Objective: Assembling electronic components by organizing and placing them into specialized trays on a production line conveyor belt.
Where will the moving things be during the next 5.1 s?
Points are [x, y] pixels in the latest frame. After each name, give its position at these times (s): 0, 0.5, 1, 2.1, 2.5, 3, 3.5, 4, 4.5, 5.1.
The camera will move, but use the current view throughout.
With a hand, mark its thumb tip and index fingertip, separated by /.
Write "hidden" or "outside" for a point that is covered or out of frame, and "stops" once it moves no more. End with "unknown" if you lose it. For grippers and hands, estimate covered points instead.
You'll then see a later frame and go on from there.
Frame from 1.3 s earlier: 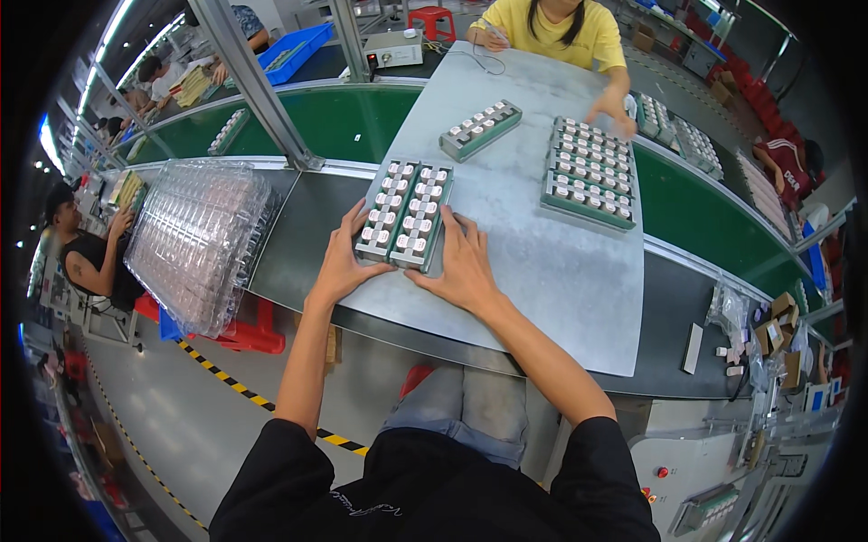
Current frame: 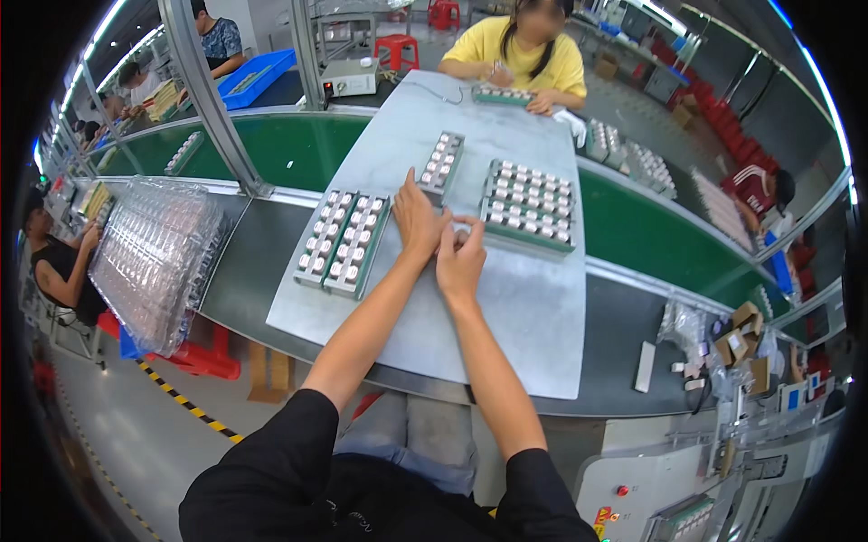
narrow gray tray of white components: [439, 165] [448, 169] [446, 171] [446, 170] [447, 172] [446, 170] [444, 173] [437, 165] [442, 168] [441, 220]
left hand: [445, 207]/[407, 167] [456, 215]/[423, 174] [455, 219]/[427, 175] [451, 216]/[427, 178] [452, 218]/[428, 181] [450, 215]/[428, 178] [455, 217]/[431, 180] [445, 204]/[440, 180] [458, 218]/[438, 174] [445, 276]/[427, 231]
right hand: [446, 226]/[454, 222] [454, 230]/[460, 228] [452, 231]/[455, 230] [449, 230]/[452, 230] [449, 232]/[453, 231] [451, 229]/[454, 228] [452, 231]/[455, 230] [457, 229]/[460, 225] [465, 223]/[465, 221] [455, 240]/[464, 229]

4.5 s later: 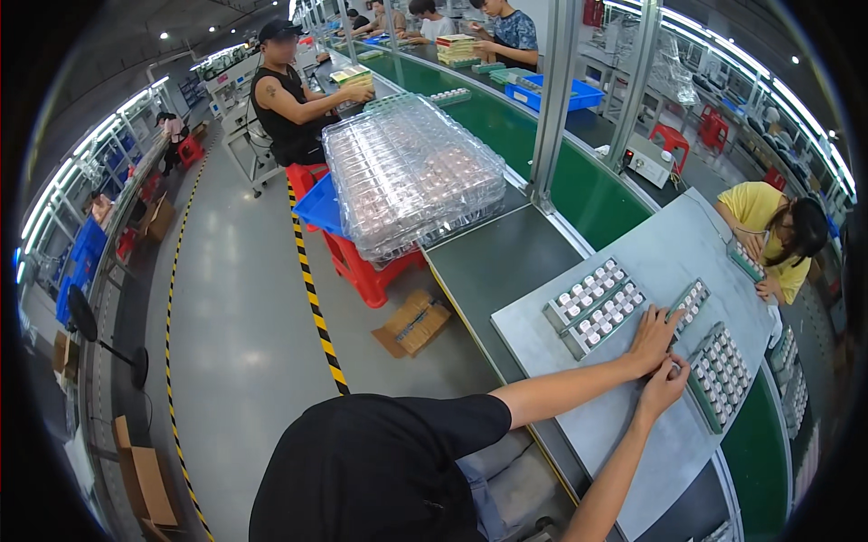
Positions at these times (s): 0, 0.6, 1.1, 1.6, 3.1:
narrow gray tray of white components: [689, 306] [666, 347] stops
long green strip: hidden hidden [682, 357] [687, 352] [662, 348]
left hand: [667, 350]/[681, 307] [633, 388]/[651, 347] [631, 402]/[652, 353] [633, 391]/[653, 352] [632, 390]/[651, 352]
right hand: [671, 359]/[671, 357] [658, 367]/[667, 363] [666, 371]/[671, 374] [661, 358]/[661, 361] [648, 375]/[650, 376]

